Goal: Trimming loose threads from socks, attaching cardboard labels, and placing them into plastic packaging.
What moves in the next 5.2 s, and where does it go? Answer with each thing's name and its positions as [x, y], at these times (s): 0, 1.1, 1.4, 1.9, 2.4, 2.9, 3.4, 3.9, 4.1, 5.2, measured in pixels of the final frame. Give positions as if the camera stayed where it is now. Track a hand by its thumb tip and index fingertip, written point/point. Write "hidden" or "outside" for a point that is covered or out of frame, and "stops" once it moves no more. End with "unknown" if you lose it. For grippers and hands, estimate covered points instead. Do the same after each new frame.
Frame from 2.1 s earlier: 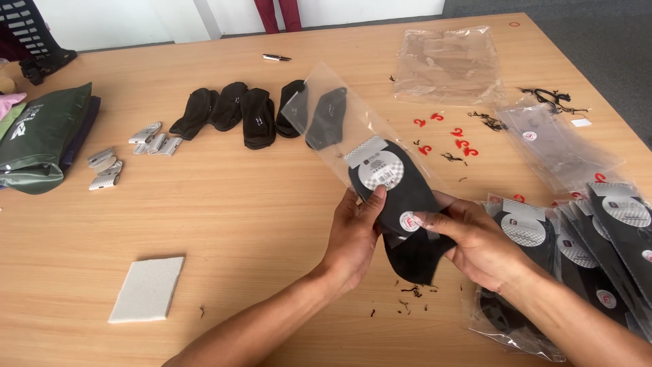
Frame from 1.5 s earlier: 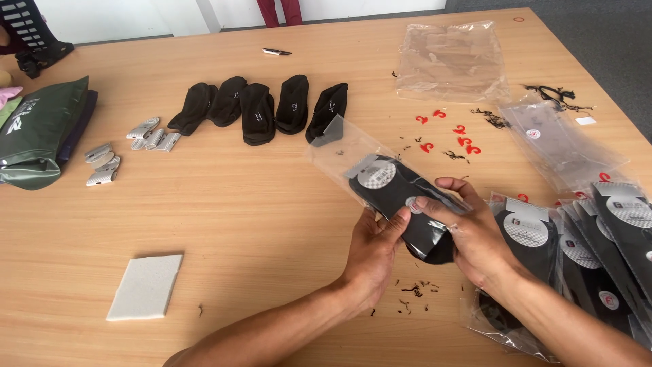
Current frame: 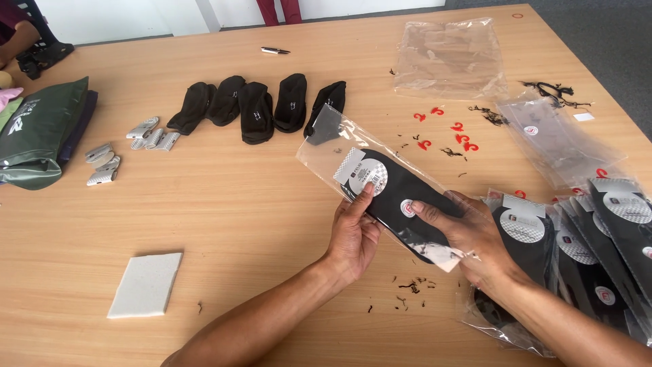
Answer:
black socks with cardboard label: [395, 203] [381, 186] [377, 178] [371, 173] [367, 171] [360, 175] [373, 186] [372, 199] [349, 180] [364, 180]
clear plastic sleeve with round sticker: [383, 190] [381, 181] [385, 182] [383, 183] [379, 188] [371, 195] [379, 214] [380, 222] [359, 199] [385, 199]
left hand: [370, 186]/[370, 180] [351, 168]/[354, 161] [359, 174]/[357, 169] [351, 165]/[357, 162] [336, 163]/[346, 158] [353, 174]/[345, 151] [363, 169]/[365, 160] [335, 160]/[353, 164] [304, 154]/[330, 151] [325, 160]/[332, 150]
right hand: [400, 195]/[417, 210] [413, 212]/[412, 225] [417, 207]/[418, 221] [403, 219]/[409, 236] [401, 228]/[405, 242] [442, 246]/[409, 219] [376, 166]/[375, 169] [381, 170]/[377, 183] [398, 182]/[374, 203] [405, 226]/[400, 222]

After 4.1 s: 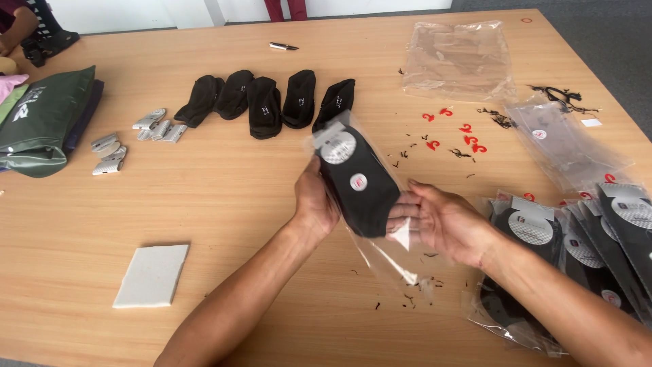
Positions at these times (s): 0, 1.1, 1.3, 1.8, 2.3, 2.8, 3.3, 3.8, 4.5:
black socks with cardboard label: [357, 179] [374, 179] [379, 185] [370, 182] [369, 184] [365, 179] [322, 166] [342, 187] [355, 209]
clear plastic sleeve with round sticker: [367, 199] [395, 199] [401, 202] [393, 197] [388, 199] [387, 200] [335, 189] [341, 206] [350, 223]
left hand: [314, 152]/[339, 150] [337, 158]/[343, 149] [350, 169]/[350, 157] [334, 165]/[348, 162] [338, 175]/[344, 170] [327, 158]/[343, 155] [307, 142]/[315, 142] [340, 163]/[342, 160] [352, 184]/[344, 191]
right hand: [409, 182]/[383, 203] [413, 226]/[408, 222] [417, 224]/[410, 217] [417, 233]/[409, 210] [414, 233]/[410, 219] [402, 243]/[401, 229] [490, 149]/[488, 143] [483, 157]/[479, 153] [481, 145]/[480, 136]

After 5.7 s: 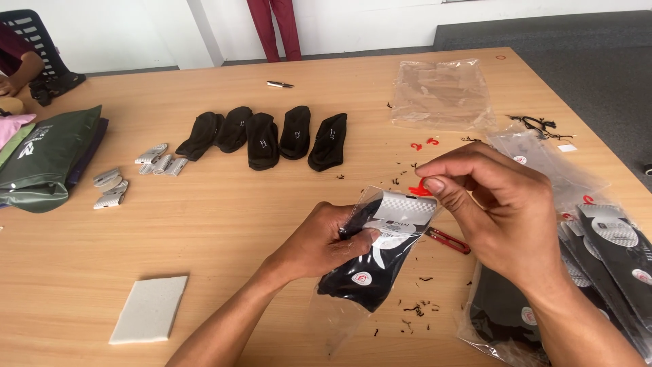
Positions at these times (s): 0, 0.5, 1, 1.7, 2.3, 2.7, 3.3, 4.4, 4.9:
black socks with cardboard label: [375, 250] [377, 251] [375, 251] [379, 256] [399, 232] [375, 197] [361, 186] [357, 211] [355, 206]
clear plastic sleeve with round sticker: [367, 265] [370, 266] [368, 266] [372, 271] [394, 262] [375, 224] [367, 212] [362, 231] [359, 217]
small red plastic hook: [421, 189] [422, 184] [453, 178] [453, 182] [415, 154] [378, 134] [343, 136] [347, 179] [336, 181]
left hand: [374, 233]/[348, 242] [376, 231]/[354, 241] [375, 230]/[345, 243] [381, 236]/[360, 244] [398, 233]/[402, 223] [369, 203]/[374, 195] [356, 202]/[362, 186] [342, 253]/[343, 246] [335, 246]/[336, 241]
right hand: [428, 185]/[425, 174] [417, 181]/[415, 172] [425, 180]/[424, 172] [420, 183]/[417, 183] [409, 145]/[405, 144] [416, 120]/[417, 119] [397, 233]/[393, 231] [395, 252]/[392, 253] [394, 241]/[393, 234]

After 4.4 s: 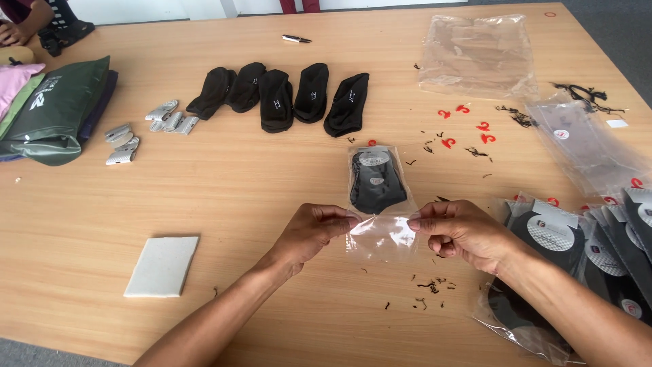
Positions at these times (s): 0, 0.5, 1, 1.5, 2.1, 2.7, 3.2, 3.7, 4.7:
black socks with cardboard label: [376, 180] [374, 175] [375, 175] [398, 214] [404, 229] [399, 228] [398, 240] [422, 211] outside
clear plastic sleeve with round sticker: [379, 202] [377, 187] [378, 179] [402, 218] [404, 231] [399, 229] [398, 241] [422, 211] outside
small red plastic hook: [372, 143] [363, 142] [355, 147] [380, 173] [399, 141] [400, 134] [402, 150] [437, 124] outside
left hand: [357, 223]/[358, 217] [351, 215]/[351, 211] [352, 206]/[357, 203] [381, 258]/[377, 258] [359, 302]/[359, 307] [392, 164]/[395, 154] [407, 141]/[408, 138] [391, 198]/[395, 187] [518, 278]/[495, 249]
right hand: [414, 226]/[410, 226] [413, 215]/[413, 206] [420, 210]/[424, 193] [442, 198]/[403, 220] [418, 240]/[411, 208] [415, 241]/[405, 213] [411, 250]/[401, 220] [436, 223]/[424, 202] outside

